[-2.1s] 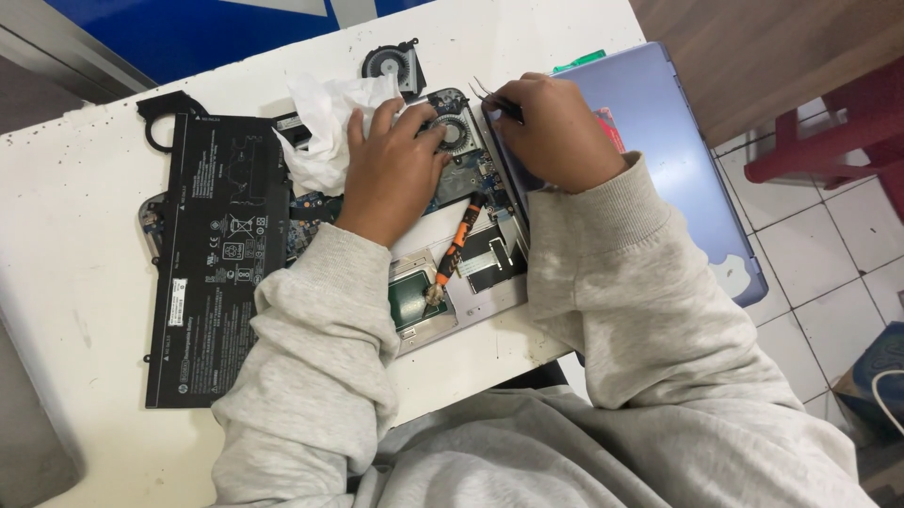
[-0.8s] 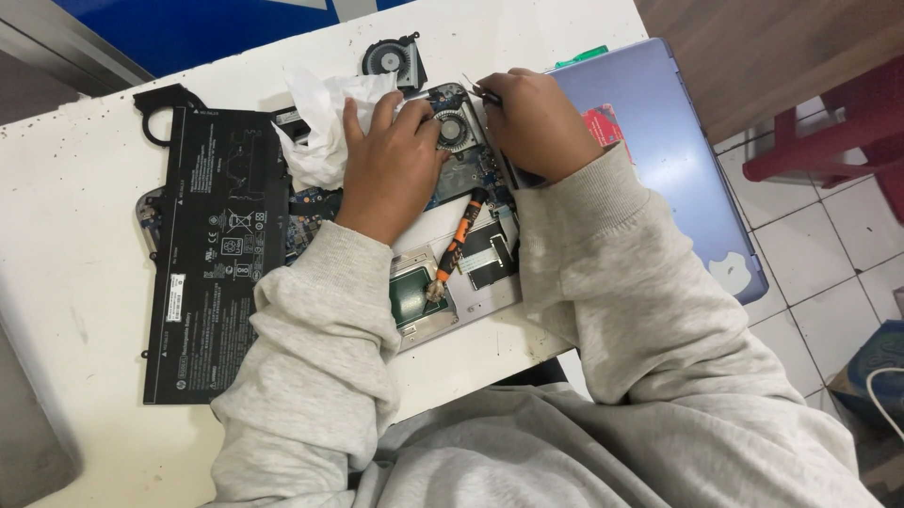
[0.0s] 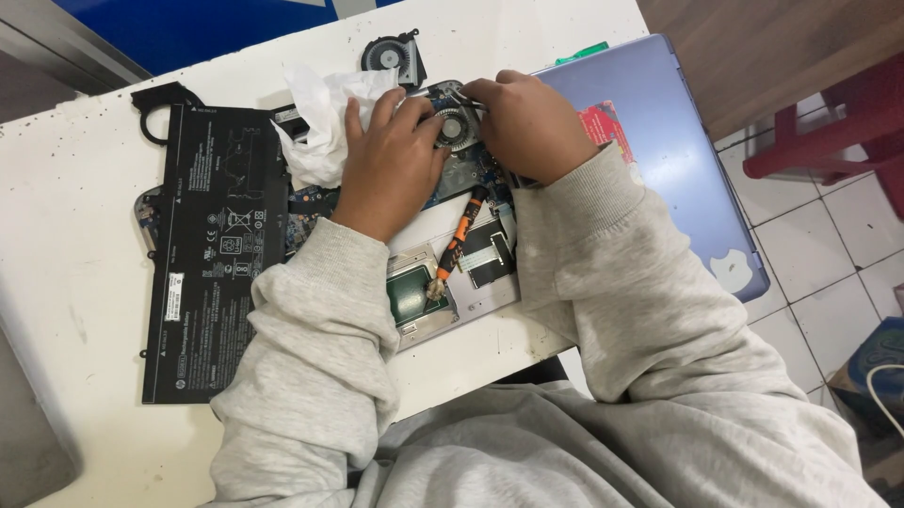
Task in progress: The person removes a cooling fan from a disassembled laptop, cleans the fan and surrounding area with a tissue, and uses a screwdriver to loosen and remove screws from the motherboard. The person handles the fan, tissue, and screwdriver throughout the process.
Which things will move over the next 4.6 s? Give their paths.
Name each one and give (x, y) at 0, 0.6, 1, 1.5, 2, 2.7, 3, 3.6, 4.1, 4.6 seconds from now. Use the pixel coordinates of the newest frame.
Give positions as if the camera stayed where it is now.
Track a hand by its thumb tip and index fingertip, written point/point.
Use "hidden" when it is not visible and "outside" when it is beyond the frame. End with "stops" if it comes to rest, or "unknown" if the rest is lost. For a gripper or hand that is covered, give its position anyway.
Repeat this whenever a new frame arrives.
right hand: (497, 117)/(468, 98) (492, 109)/(468, 92) (495, 116)/(483, 112) (489, 108)/(478, 84) (473, 118)/(481, 129) (478, 122)/(486, 133) (477, 115)/(486, 129) (477, 115)/(480, 125) (479, 119)/(489, 130) (477, 113)/(491, 133)

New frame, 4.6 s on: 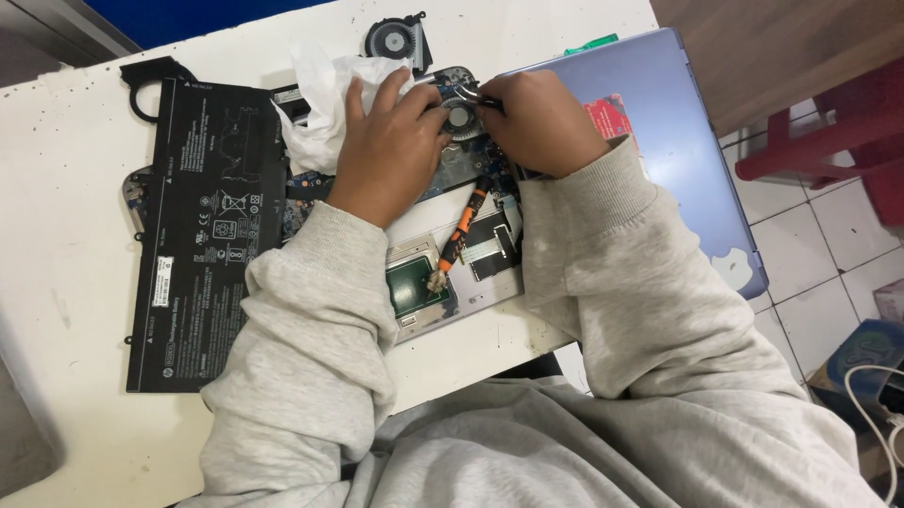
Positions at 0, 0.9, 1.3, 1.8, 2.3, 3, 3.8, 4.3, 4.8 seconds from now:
black curved tweezers: (486, 102) (487, 115) (502, 105) (492, 127) (494, 124) (495, 121) (497, 114) (498, 105) (471, 112)
left hand: (443, 139)/(442, 120) (448, 144)/(441, 102) (440, 144)/(443, 116) (454, 138)/(454, 102) (443, 134)/(459, 116) (452, 139)/(444, 99) (451, 139)/(449, 100) (453, 141)/(447, 104) (410, 114)/(417, 84)
right hand: (483, 103)/(496, 124) (479, 119)/(492, 131) (509, 112)/(493, 112) (509, 122)/(494, 126) (507, 123)/(495, 123) (509, 120)/(497, 117) (511, 113)/(498, 113) (505, 107)/(497, 105) (466, 121)/(468, 101)

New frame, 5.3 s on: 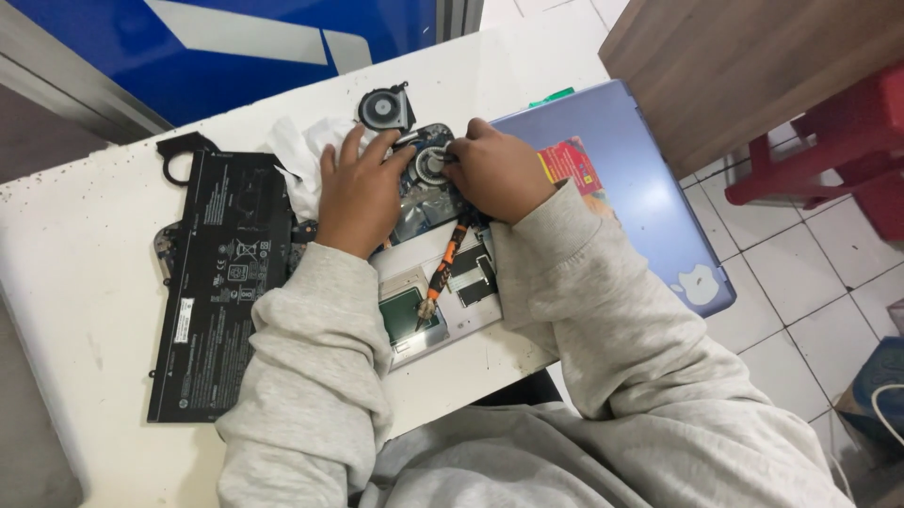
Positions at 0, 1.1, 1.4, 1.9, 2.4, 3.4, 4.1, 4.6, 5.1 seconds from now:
left hand: (391, 175)/(409, 153) (386, 171)/(411, 151) (386, 169)/(410, 152) (399, 166)/(410, 147) (397, 168)/(408, 152) (407, 175)/(410, 166) (425, 179)/(410, 153) stops
right hand: (451, 172)/(453, 153) (449, 164)/(439, 151) (450, 165)/(438, 146) (446, 157)/(436, 131) (446, 170)/(437, 148) (446, 168)/(443, 156) (449, 172)/(460, 170) (458, 171)/(450, 154) (457, 169)/(454, 152)

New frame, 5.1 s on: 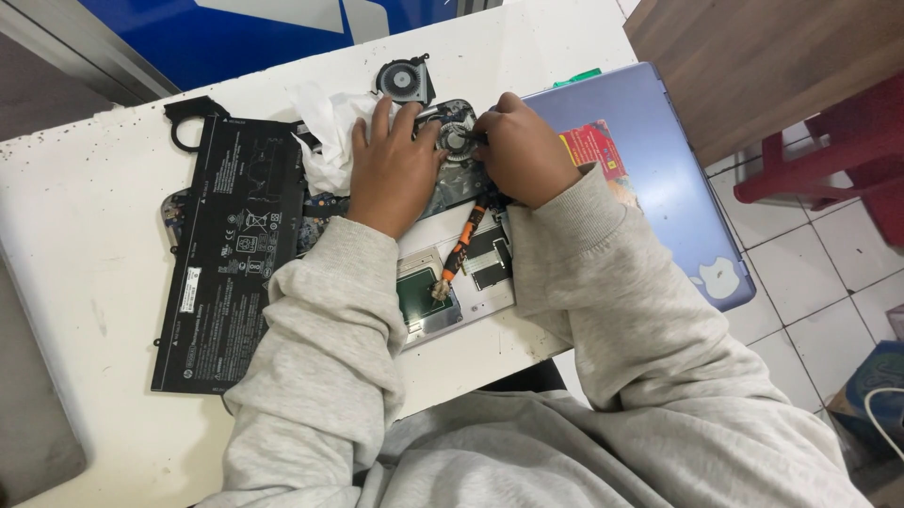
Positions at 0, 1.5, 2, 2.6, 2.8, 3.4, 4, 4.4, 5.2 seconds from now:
crumpled white tissue: (329, 133) (329, 133) (329, 133) (355, 126) (364, 127) (262, 97) (39, 134) (132, 140) (345, 31)
left hand: (441, 153)/(434, 128) (447, 163)/(436, 133) (434, 151)/(429, 119) (397, 192)/(366, 145) (355, 167)/(362, 154) (265, 128)/(256, 106) (47, 171)/outside (133, 179)/(98, 145) (324, 78)/(345, 52)
right hand: (479, 149)/(475, 131) (491, 162)/(477, 148) (488, 145)/(477, 120) (450, 166)/(444, 138) (451, 172)/(444, 135) (460, 136)/(453, 114) (460, 130)/(458, 110) (419, 163)/(422, 160) (424, 165)/(425, 157)

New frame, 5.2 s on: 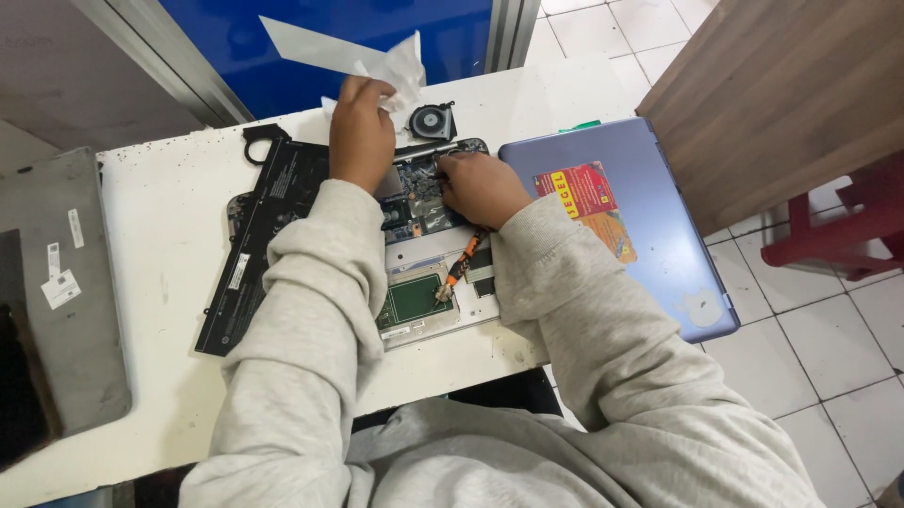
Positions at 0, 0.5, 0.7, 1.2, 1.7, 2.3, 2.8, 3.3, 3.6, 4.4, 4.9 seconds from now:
black curved tweezers: hidden hidden hidden (445, 181) (442, 180) (449, 181) (513, 126) (467, 176) (454, 222) (466, 274) (447, 266)
silver and black cooling fan: hidden hidden hidden hidden hidden (451, 174) (495, 157) (389, 217) (372, 221) (331, 229) (305, 226)
crumpled white tissue: (395, 76) (371, 104) (359, 107) (366, 121) stops
orange and black screwdriver: (462, 262) (462, 262) (462, 262) (462, 262) (462, 262) (462, 262) (462, 262) (462, 262) (462, 262) (492, 236) (446, 231)
flat black laptop battery: (267, 246) (267, 246) (267, 246) (267, 246) (267, 246) (267, 246) (267, 246) (267, 246) (282, 234) (288, 235) (274, 238)
left hand: (374, 111)/(394, 92) (370, 137)/(382, 115) (392, 142)/(401, 116) (420, 184)/(426, 176) (419, 187)/(430, 177) (419, 187)/(429, 177) (424, 176)/(429, 158) (381, 226)/(381, 212) (307, 236)/(305, 227) (350, 249)/(291, 210) (325, 245)/(269, 219)
right hand: (449, 187)/(451, 181) (454, 190)/(445, 174) (454, 188)/(445, 173) (452, 187)/(446, 177) (457, 191)/(450, 176) (459, 189)/(455, 175) (513, 152)/(510, 141) (468, 187)/(462, 171) (471, 239)/(465, 224) (450, 284)/(471, 263) (458, 277)/(448, 256)

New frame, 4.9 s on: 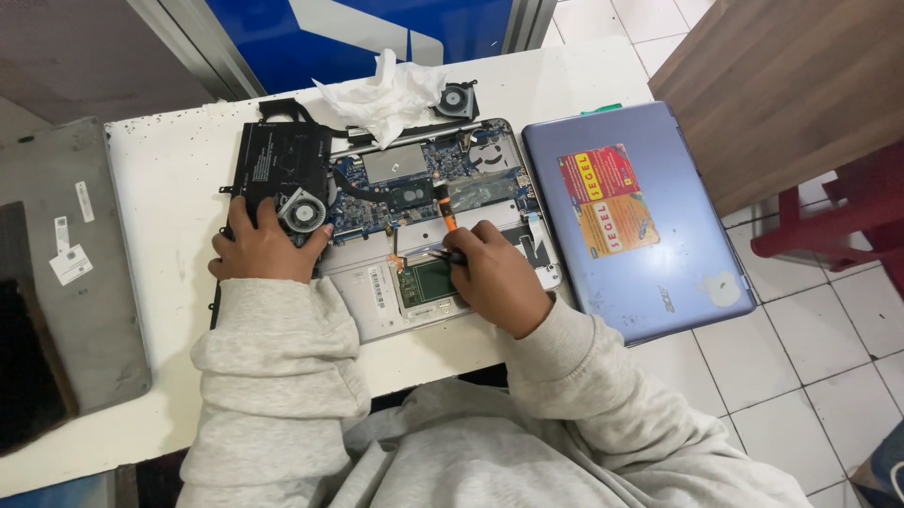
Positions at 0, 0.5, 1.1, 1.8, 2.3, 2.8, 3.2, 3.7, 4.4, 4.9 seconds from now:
black curved tweezers: (449, 254) (503, 222) (539, 234) (508, 252) (479, 251) (486, 258) (493, 260) (368, 227) (369, 243) (369, 254)
silver and black cooling fan: (302, 212) (297, 214) (297, 214) (297, 214) (297, 214) (297, 214) (297, 214) (335, 217) (284, 256) (281, 264)
orange and black screwdriver: (449, 219) (504, 191) (555, 216) (506, 221) (348, 248) (259, 246) (248, 245) (289, 249) (239, 237) (248, 233)
left hand: (324, 231)/(265, 203) (340, 232)/(290, 197) (440, 285)/(440, 271) (429, 272)/(432, 251) (343, 267)/(327, 262) (264, 265)/(245, 272) (237, 263)/(238, 272) (269, 277)/(287, 286) (235, 261)/(235, 271) (249, 262)/(235, 263)
right hand: (460, 266)/(450, 244) (502, 237)/(495, 217) (560, 262)/(559, 238) (514, 260)/(510, 217) (479, 266)/(459, 250) (496, 275)/(481, 243) (501, 276)/(488, 248) (346, 241)/(353, 229) (290, 264)/(306, 251) (390, 273)/(374, 246)

